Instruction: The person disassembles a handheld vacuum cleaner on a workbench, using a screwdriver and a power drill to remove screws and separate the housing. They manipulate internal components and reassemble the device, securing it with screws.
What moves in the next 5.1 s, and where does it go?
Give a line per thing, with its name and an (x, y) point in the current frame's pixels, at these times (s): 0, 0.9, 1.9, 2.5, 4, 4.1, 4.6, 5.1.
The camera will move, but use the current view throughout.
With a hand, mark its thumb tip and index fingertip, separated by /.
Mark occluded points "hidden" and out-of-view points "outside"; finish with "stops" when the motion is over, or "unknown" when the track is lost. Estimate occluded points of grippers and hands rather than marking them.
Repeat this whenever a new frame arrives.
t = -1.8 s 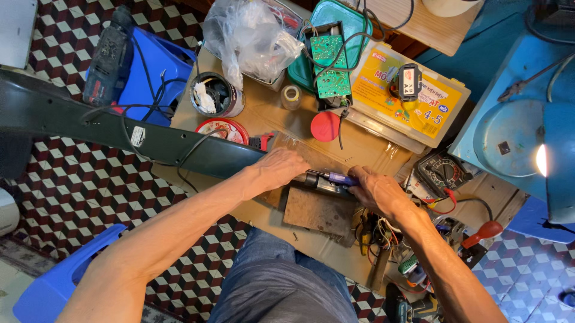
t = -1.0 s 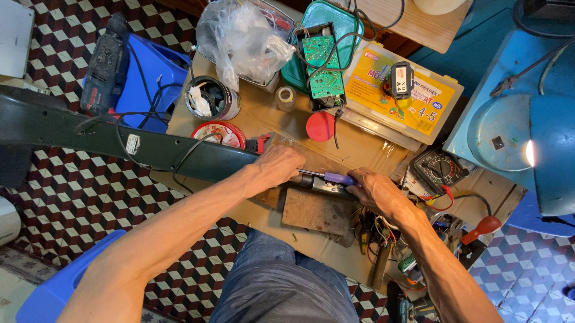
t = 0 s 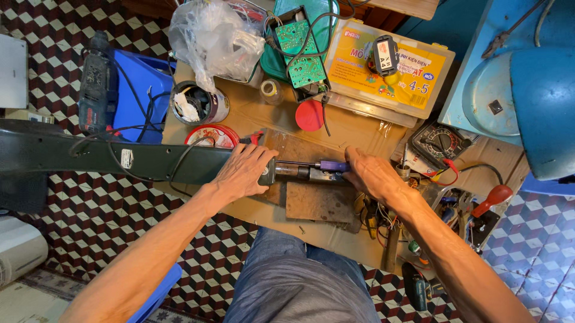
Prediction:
left hand: (265, 190)/(273, 152) (266, 187)/(269, 153) (268, 188)/(271, 153) (267, 187)/(271, 152) (294, 167)/(291, 165) (294, 168)/(291, 165) (296, 169)/(290, 164) (286, 170)/(286, 164)

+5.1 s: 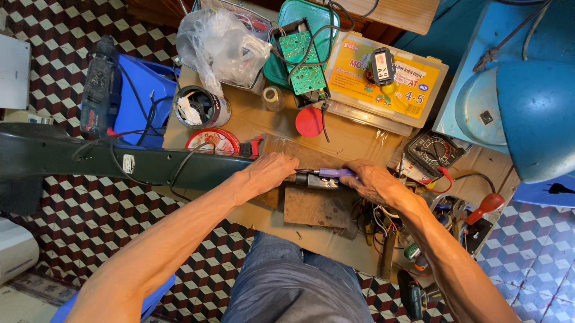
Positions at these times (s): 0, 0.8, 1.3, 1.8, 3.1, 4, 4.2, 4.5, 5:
purple-handled screwdriver: (328, 172) (330, 173) (329, 175) (329, 176) (330, 181) (330, 179) (330, 183) (330, 188) (334, 192)
left hand: (287, 174)/(287, 168) (285, 175)/(289, 168) (292, 174)/(289, 166) (294, 175)/(291, 166) (266, 199)/(262, 156) (263, 193)/(267, 156) (263, 194)/(267, 156) (263, 193)/(267, 156) (268, 191)/(268, 156)
right hand: (342, 179)/(343, 168) (347, 180)/(351, 170) (346, 183)/(352, 172) (345, 186)/(348, 174) (297, 175)/(295, 169) (294, 175)/(295, 171) (296, 175)/(295, 164) (293, 174)/(295, 166) (295, 176)/(301, 167)

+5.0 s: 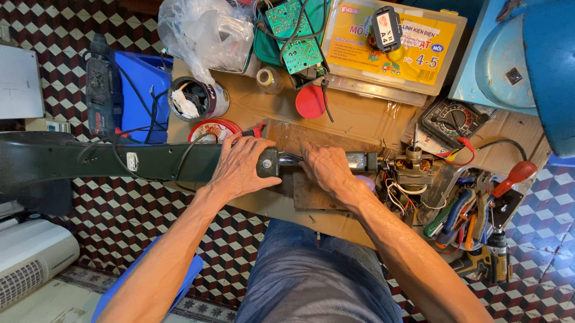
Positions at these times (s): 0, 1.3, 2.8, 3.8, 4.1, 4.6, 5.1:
dark green fan stand column with motor: (189, 162) (198, 157) (205, 156) (180, 165) (182, 158) (187, 150) (194, 152)
purple-handled screwdriver: (346, 175) (384, 247) (348, 179) (343, 212) (349, 202) (350, 208) (346, 205)
left hand: (275, 180)/(271, 143) (332, 121)/(332, 120) (107, 138)/(127, 146) (93, 168)/(104, 150) (78, 163)/(115, 138) (93, 162)/(120, 126) (108, 163)/(143, 132)
right hand: (303, 162)/(308, 151) (368, 200)/(362, 217) (362, 147)/(360, 159) (378, 192)/(364, 183) (384, 188)/(374, 178) (381, 204)/(376, 187) (383, 195)/(368, 181)

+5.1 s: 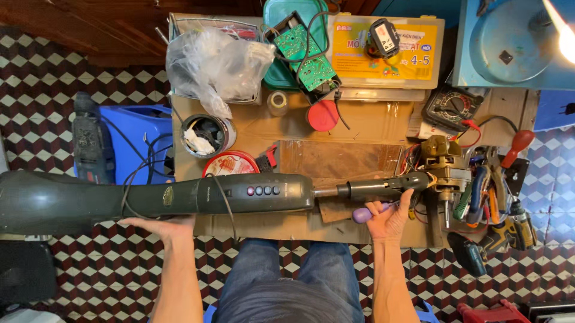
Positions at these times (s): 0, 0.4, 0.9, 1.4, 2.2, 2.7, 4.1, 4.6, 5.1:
dark green fan stand column with motor: (216, 195) (219, 196) (219, 200) (221, 204) (215, 208) (217, 208) (224, 208) (222, 204) (223, 202)
purple-handled screwdriver: (378, 209) (384, 220) (382, 228) (369, 216) (373, 205) stops
left hand: (121, 229)/(149, 188) (127, 223)/(153, 184) (175, 234)/(187, 221) (331, 202)/(332, 197) (324, 199)/(323, 196) (323, 199)/(321, 197) (335, 194)/(338, 194) stops
right hand: (412, 191)/(391, 183) (392, 188)/(389, 201) (375, 230)/(369, 214) (374, 227)/(363, 209) (383, 212)/(379, 195) (392, 203)/(389, 202) (390, 213)/(396, 197) stops

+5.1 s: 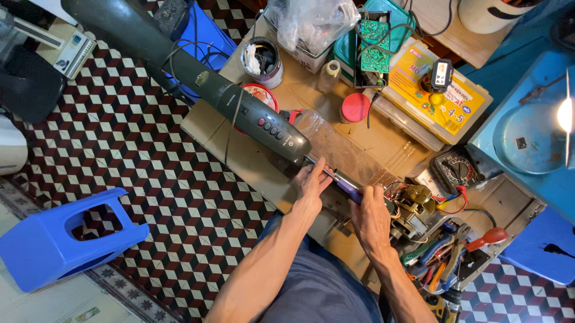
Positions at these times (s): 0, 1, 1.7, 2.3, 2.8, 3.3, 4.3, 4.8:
right hand: (350, 203)/(362, 194) (350, 204)/(364, 192) (351, 203)/(364, 191) (352, 202)/(365, 191) (359, 197)/(359, 200) (355, 201)/(357, 200) (334, 189)/(342, 181) (330, 178)/(340, 174)

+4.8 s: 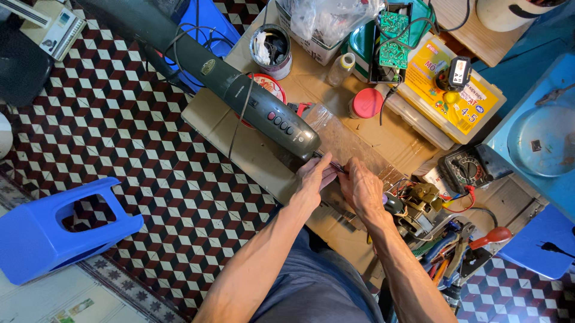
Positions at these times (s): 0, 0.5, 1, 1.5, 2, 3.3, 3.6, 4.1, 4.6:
dark green fan stand column with motor: (243, 93) (245, 93) (237, 92) (230, 85) (237, 76) (234, 74) (235, 74) (236, 75) (242, 77)
purple-handled screwdriver: (352, 177) (347, 177) (335, 193) (342, 159) (310, 136) (320, 171) (321, 174) (330, 172) (330, 173)
left hand: (329, 156)/(330, 160) (327, 157)/(331, 156) (319, 161)/(324, 162) (283, 149)/(305, 114) (276, 139)/(300, 113) (287, 145)/(310, 117) stops
right hand: (338, 174)/(348, 170) (337, 177)/(340, 174) (331, 194)/(332, 195) (330, 174)/(345, 159) (288, 148)/(315, 123) (315, 167)/(316, 167) (315, 166)/(316, 168) (322, 165)/(325, 167) (321, 165)/(324, 164)

